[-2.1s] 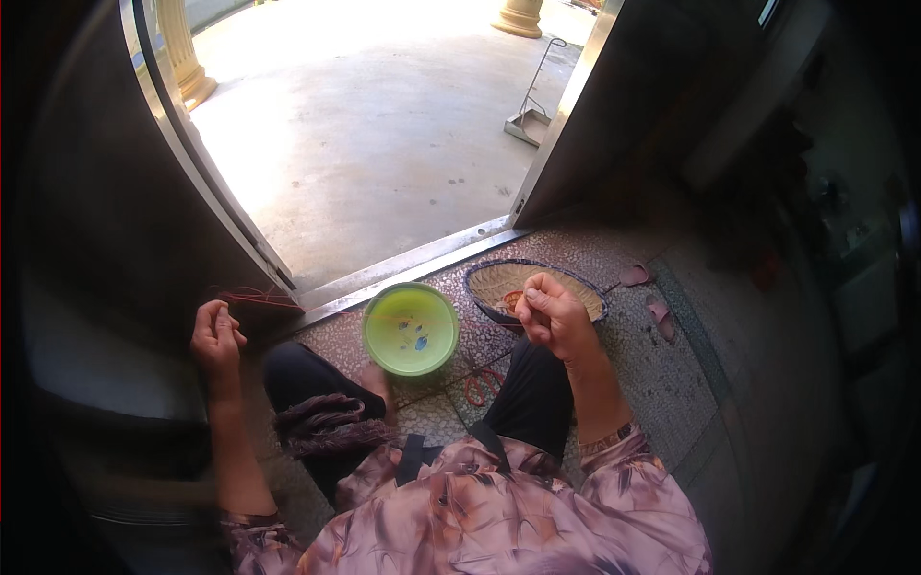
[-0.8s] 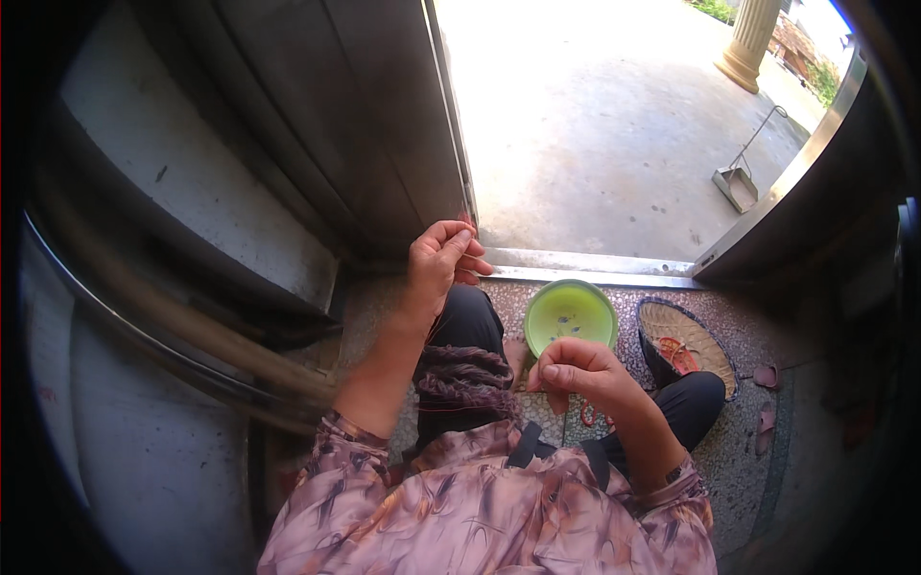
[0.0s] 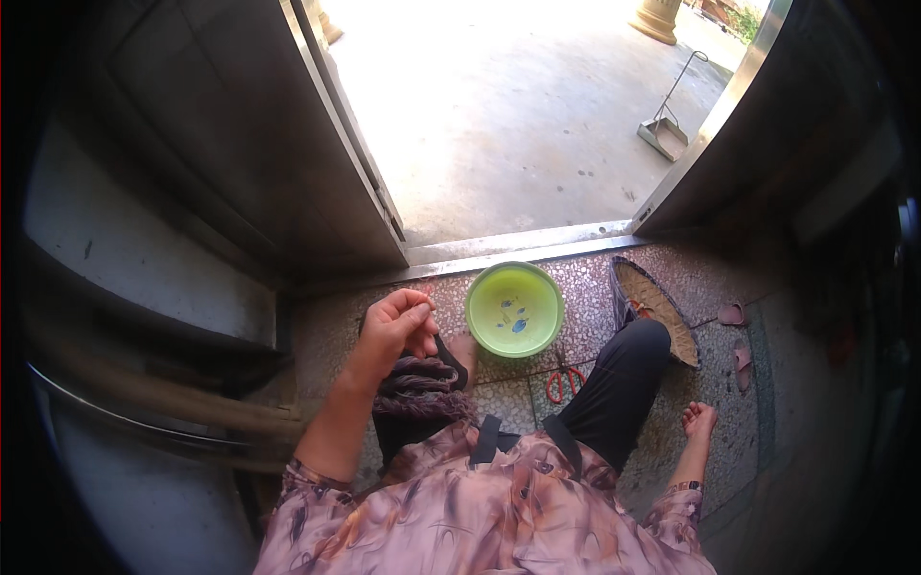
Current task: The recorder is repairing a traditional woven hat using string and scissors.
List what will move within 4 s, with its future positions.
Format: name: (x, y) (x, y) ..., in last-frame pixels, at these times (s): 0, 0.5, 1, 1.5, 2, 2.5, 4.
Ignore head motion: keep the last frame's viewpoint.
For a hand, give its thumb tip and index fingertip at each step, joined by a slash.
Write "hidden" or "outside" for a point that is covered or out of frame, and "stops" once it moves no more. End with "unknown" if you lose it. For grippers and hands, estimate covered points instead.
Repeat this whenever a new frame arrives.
thin red string: (430, 296) (411, 279) (414, 274) (422, 283) (395, 273) (470, 301) (393, 281)
left hand: (426, 306)/(431, 307) (404, 291)/(414, 288) (398, 284)/(411, 284) (415, 292)/(424, 290) (388, 285)/(397, 280) (438, 318)/(447, 311) (395, 292)/(401, 292)
right hand: (700, 404)/(695, 402) (669, 441)/(659, 455) (700, 419)/(701, 420) (493, 394)/(482, 354) (526, 404)/(523, 402) (512, 289)/(499, 293) (767, 311)/(760, 303)

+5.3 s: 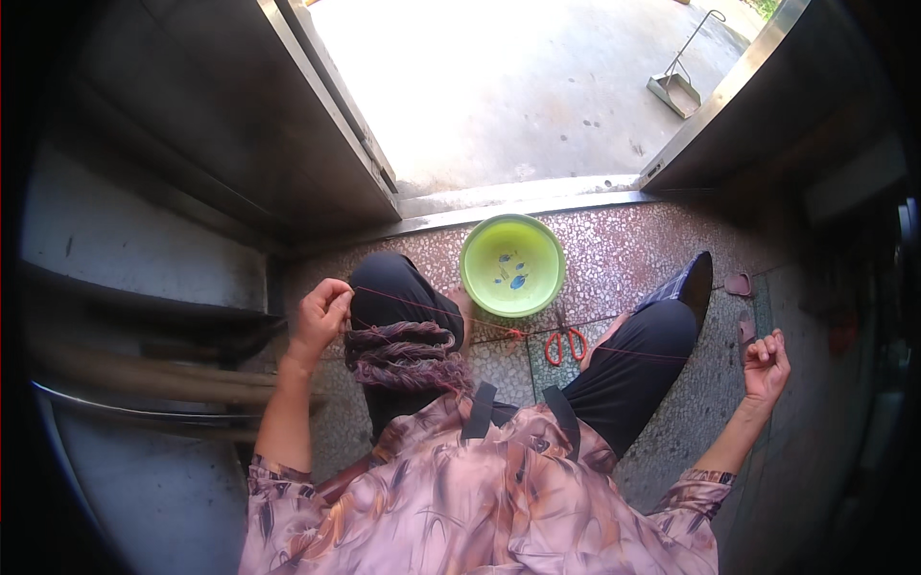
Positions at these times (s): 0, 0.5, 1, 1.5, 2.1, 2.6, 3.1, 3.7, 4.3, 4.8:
thin red string: (515, 333) (519, 357) (571, 398) (571, 409) (515, 396) (515, 379) (546, 371) (600, 405) (556, 291) (522, 290)
left hand: (348, 294)/(351, 295) (355, 312)/(350, 308) (347, 293)/(348, 280) (495, 391)/(499, 386) (500, 345)/(507, 353) (504, 354)/(511, 362) (500, 368)/(507, 366) (496, 359)/(501, 365) (408, 245)/(428, 244) (397, 218)/(412, 214)
right hand: (779, 338)/(777, 332) (766, 341)/(763, 336) (751, 341)/(749, 336) (730, 329)/(727, 327) (528, 422)/(526, 403) (527, 390)/(522, 392) (602, 364)/(591, 369) (717, 296)/(708, 296) (637, 301)/(630, 303) (615, 320)/(604, 329)

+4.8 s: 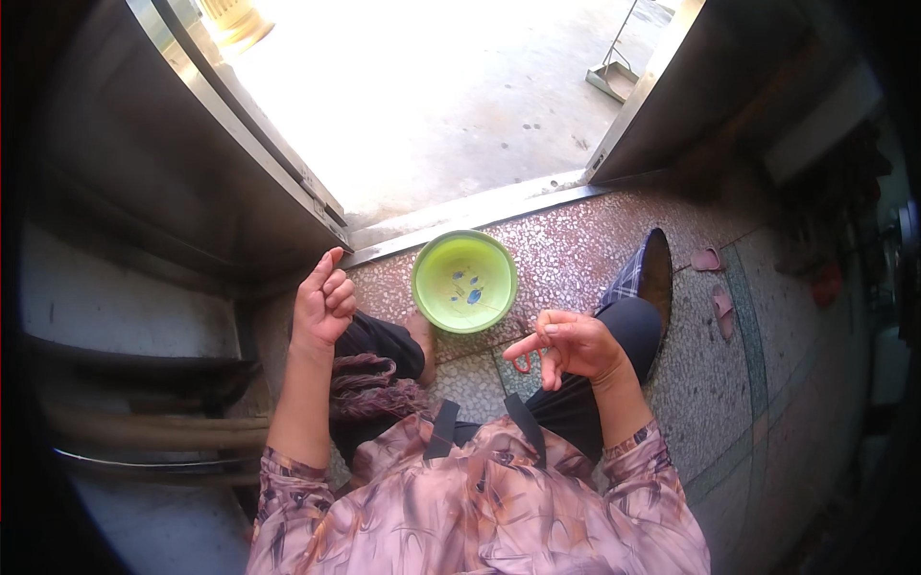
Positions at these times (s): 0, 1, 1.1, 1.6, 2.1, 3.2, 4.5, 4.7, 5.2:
thin red string: (453, 309) (409, 406) (410, 418) (427, 424) (384, 434) (398, 426) (353, 418) (366, 402) (413, 329)
left hand: (327, 256)/(340, 251) (312, 228)/(322, 224) (298, 230)/(307, 225) (279, 237)/(286, 235) (281, 251)/(285, 252) (372, 410)/(381, 418) (289, 363)/(295, 371) (287, 339)/(283, 312) (381, 323)/(389, 324)
right hand: (554, 325)/(544, 336) (541, 415)/(533, 427) (578, 400)/(565, 413) (690, 381)/(678, 395) (537, 361)/(524, 362) (429, 425)/(421, 425) (414, 444)/(414, 451) (426, 399)/(422, 413) (460, 328)/(457, 341)

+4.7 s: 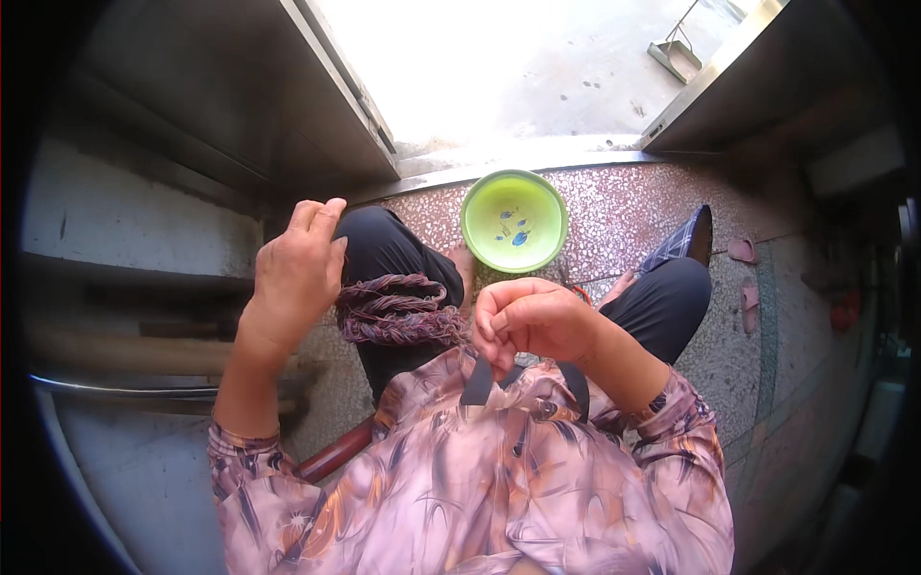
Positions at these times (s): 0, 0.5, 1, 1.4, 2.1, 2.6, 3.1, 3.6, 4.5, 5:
thin red string: (432, 316) (518, 230) (466, 180) (461, 186) (466, 212) (518, 249) (472, 208) (445, 179) (490, 163) (491, 154)
left hand: (346, 241)/(346, 211) (486, 217)/(487, 224) (402, 146)/(402, 169) (391, 143)/(389, 165) (392, 163)/(378, 142) (527, 252)/(515, 245) (464, 184)/(461, 202) (428, 121)/(434, 144) (469, 118)/(475, 140) (487, 128)/(491, 141)
right hand: (501, 318)/(494, 334) (568, 236)/(563, 249) (544, 207)/(531, 222) (531, 223)/(518, 235) (539, 240)/(530, 251) (530, 236)/(519, 241) (496, 215)/(484, 220) (487, 223)/(469, 222) (522, 192)/(510, 179) (499, 183)/(485, 174)

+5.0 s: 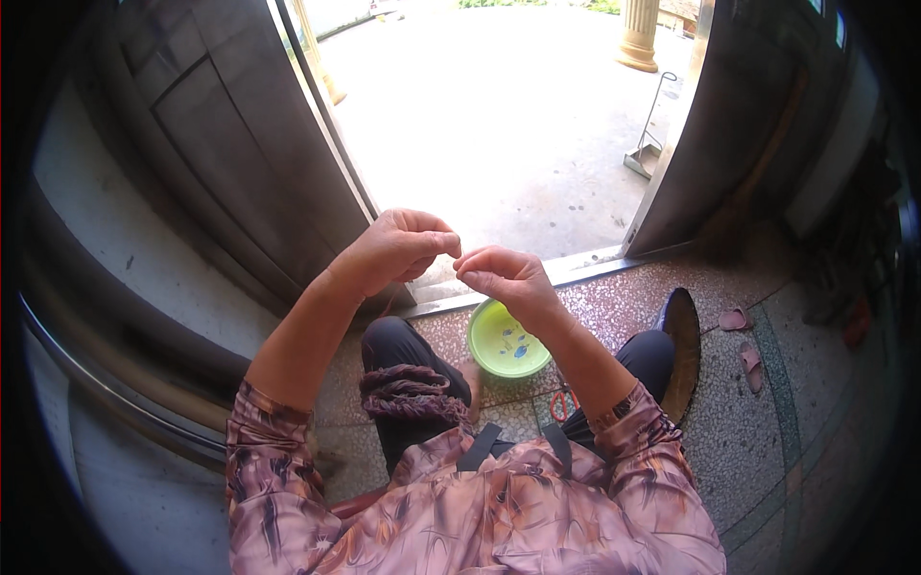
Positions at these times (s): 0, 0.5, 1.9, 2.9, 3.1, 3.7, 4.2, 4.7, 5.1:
thin red string: (459, 259) (463, 257) (476, 277) (457, 272) (460, 268) (450, 289) (446, 291) (434, 295) (406, 301)
left hand: (451, 241)/(457, 250) (450, 230)/(457, 242) (441, 233)/(444, 244) (429, 236)/(432, 248) (431, 243)/(435, 254) (441, 288)/(447, 292) (424, 287)/(435, 296) (397, 299)/(413, 304) (355, 311)/(373, 316)
right hand: (467, 277)/(459, 274) (471, 283)/(465, 282) (528, 313)/(526, 307) (492, 310)/(485, 310) (501, 294)/(490, 295) (464, 298)/(464, 299) (467, 288)/(482, 287) (459, 294)/(461, 277) (452, 296)/(448, 283)

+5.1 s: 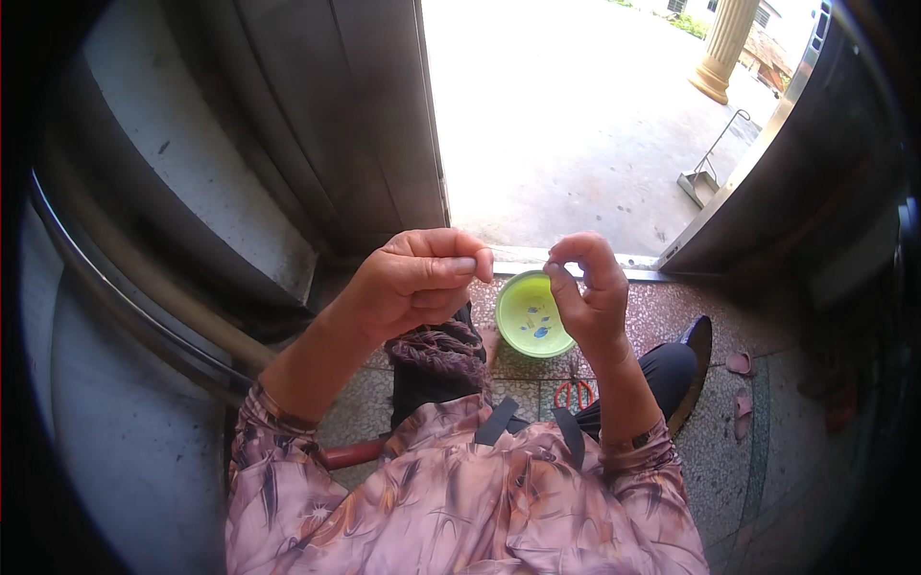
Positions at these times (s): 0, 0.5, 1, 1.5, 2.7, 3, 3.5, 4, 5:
thin red string: (518, 263) (399, 216) (439, 228) (462, 234) (507, 237) (506, 241) (523, 253) (559, 276) (567, 363)
left hand: (468, 262)/(489, 274) (340, 116)/(369, 111) (211, 158)/(218, 150) (209, 178)/(213, 170) (264, 202)/(266, 199) (267, 207)/(269, 202) (272, 213)/(276, 210) (431, 291)/(426, 278) (467, 321)/(474, 312)
right hand: (554, 269)/(559, 255) (482, 347)/(452, 334) (626, 297)/(617, 298) (678, 296)/(671, 295) (770, 285)/(770, 278) (780, 290)/(779, 286) (785, 302)/(785, 299) (700, 257)/(698, 259) (548, 334)/(545, 337)

